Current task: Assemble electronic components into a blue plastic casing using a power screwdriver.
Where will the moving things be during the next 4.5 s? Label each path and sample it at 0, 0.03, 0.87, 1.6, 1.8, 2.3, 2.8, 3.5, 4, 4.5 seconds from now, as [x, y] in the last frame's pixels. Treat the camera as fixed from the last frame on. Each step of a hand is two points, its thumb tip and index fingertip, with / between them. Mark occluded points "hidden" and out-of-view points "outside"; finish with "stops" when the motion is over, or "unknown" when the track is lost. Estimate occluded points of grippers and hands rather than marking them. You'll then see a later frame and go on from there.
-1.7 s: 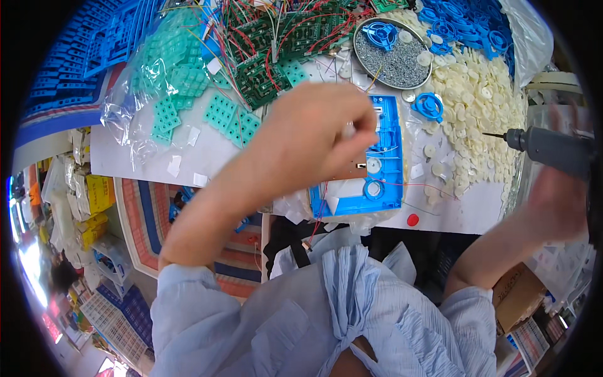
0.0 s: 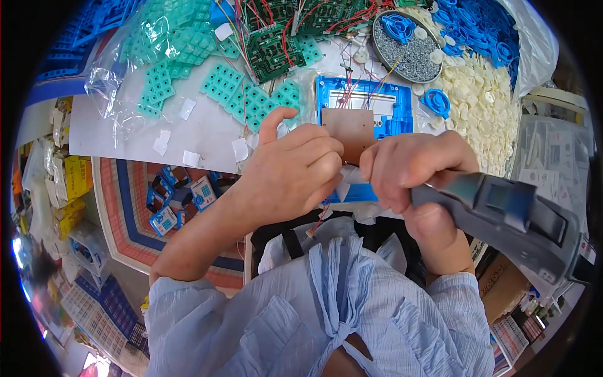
grey power screwdriver: [490, 212] [485, 208] [521, 205] [503, 175] [496, 176] [518, 185] [489, 148] [541, 117] [527, 114] [527, 114]
left hand: [331, 176]/[329, 168] [330, 176]/[330, 167] [364, 165]/[370, 153] [406, 40]/[393, 41] [411, 45]/[389, 46] [343, 143]/[343, 136] [331, 159]/[322, 141] [320, 180]/[323, 160] [316, 217]/[306, 205] [266, 154]/[267, 152]
right hand: [421, 231]/[410, 172] [407, 231]/[403, 174] [515, 249]/[492, 175] [486, 178]/[447, 121] [445, 166]/[424, 123] [510, 243]/[461, 141] [429, 166]/[393, 97] [560, 137]/[530, 48] [375, 198]/[383, 175] [358, 184]/[365, 180]

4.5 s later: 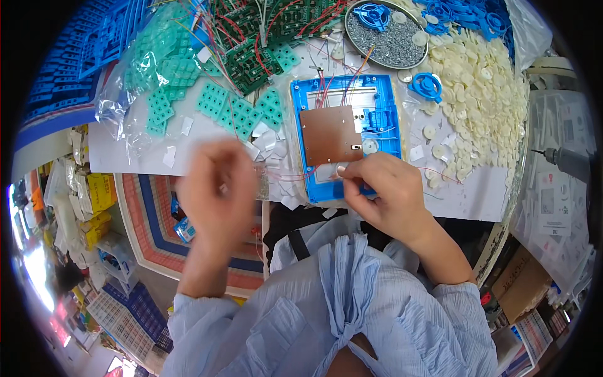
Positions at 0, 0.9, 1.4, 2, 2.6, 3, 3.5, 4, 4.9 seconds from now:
copper buzzer disc: [339, 171] [329, 172] [329, 176] [329, 181] [330, 181] [331, 182] [331, 181] [354, 184] [345, 173]
left hand: [248, 161]/[248, 160] [327, 179]/[320, 193] [325, 179]/[319, 181] [319, 186]/[318, 184] [320, 182]/[318, 184] [321, 179]/[320, 184] [323, 178]/[324, 183] [342, 187]/[343, 184] [333, 182]/[334, 176]
right hand: [347, 180]/[351, 176] [337, 173]/[337, 164] [337, 181]/[343, 171] [342, 182]/[346, 174] [342, 185]/[345, 175] [343, 185]/[345, 176] [343, 183]/[346, 173] [356, 194]/[361, 180] [353, 190]/[356, 179]

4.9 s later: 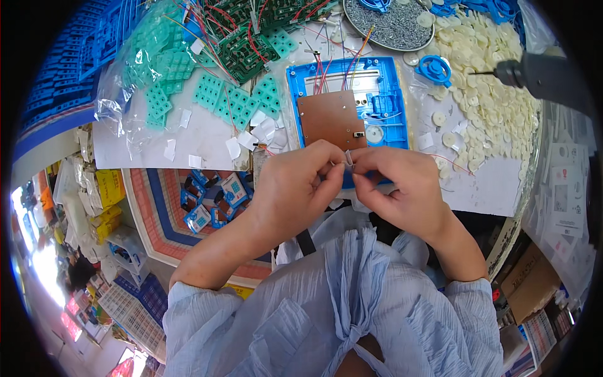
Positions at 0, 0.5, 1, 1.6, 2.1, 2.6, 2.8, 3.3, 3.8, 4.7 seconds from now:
copper buzzer disc: [349, 162] [341, 170] [340, 164] [334, 159] [333, 157] [326, 160] [323, 160] [321, 158] [321, 164] hidden
small black switch on red wires: hidden hidden [263, 138] [263, 138] [263, 138] [261, 144] [260, 146] [258, 152] [311, 105] [337, 123]
left hand: [336, 171]/[337, 166] [338, 160]/[339, 147] [325, 159]/[319, 154] [323, 162]/[316, 158] [319, 156]/[304, 163] [265, 161]/[267, 134] [274, 158]/[270, 148] [278, 158]/[273, 154] [309, 115]/[311, 130] [339, 140]/[337, 130]
right hand: [357, 180]/[361, 168] [359, 185]/[355, 175] [362, 190]/[354, 170] [346, 190]/[342, 163] [343, 203]/[340, 166] [349, 212]/[336, 170] [347, 200]/[335, 156] [348, 197]/[322, 154] [357, 193]/[326, 159] [342, 185]/[326, 165]

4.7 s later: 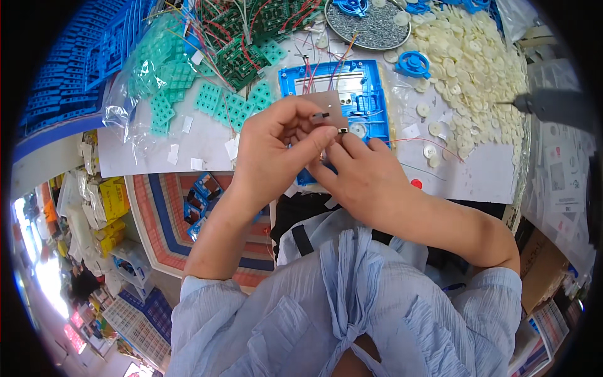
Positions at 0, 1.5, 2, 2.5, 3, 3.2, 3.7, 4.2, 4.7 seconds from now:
small black switch on red wires: [320, 116] [379, 175] stops
thin wires with orange sleeve: [352, 41] [352, 41] [352, 41] [352, 41] [330, 50] [332, 110] [330, 55] [342, 69] [335, 74]
small black component on red leads: [305, 57] [305, 57] [305, 57] [305, 57] [305, 57] [313, 60] [293, 61] hidden hidden
left hand: [326, 134]/[323, 125] [342, 186]/[366, 176] [343, 194]/[371, 178] [350, 185]/[374, 172] [311, 85]/[300, 73] [318, 81]/[311, 69] [297, 75]/[292, 63] [336, 90]/[333, 78] [317, 82]/[320, 73]
right hand: [334, 180]/[317, 161] [385, 180]/[379, 170] [388, 175]/[385, 171] [385, 139]/[387, 138] [327, 61]/[336, 59] [339, 97]/[327, 89] [340, 73]/[333, 58] [353, 82]/[354, 72] [353, 83]/[359, 79]

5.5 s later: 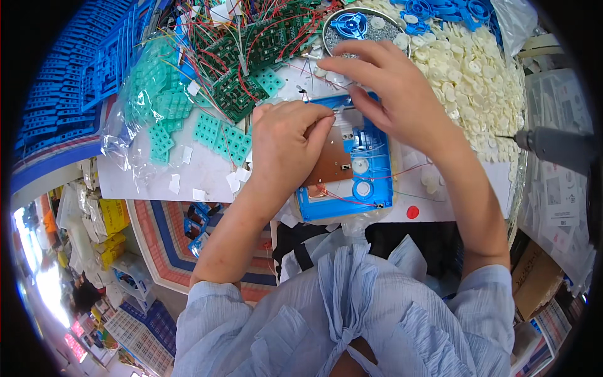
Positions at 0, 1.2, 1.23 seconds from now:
left hand: [328, 119]/[326, 116] [336, 117]/[337, 112] [336, 117]/[337, 112]
right hand: [350, 94]/[338, 82] [366, 142]/[364, 134] [365, 141]/[363, 132]

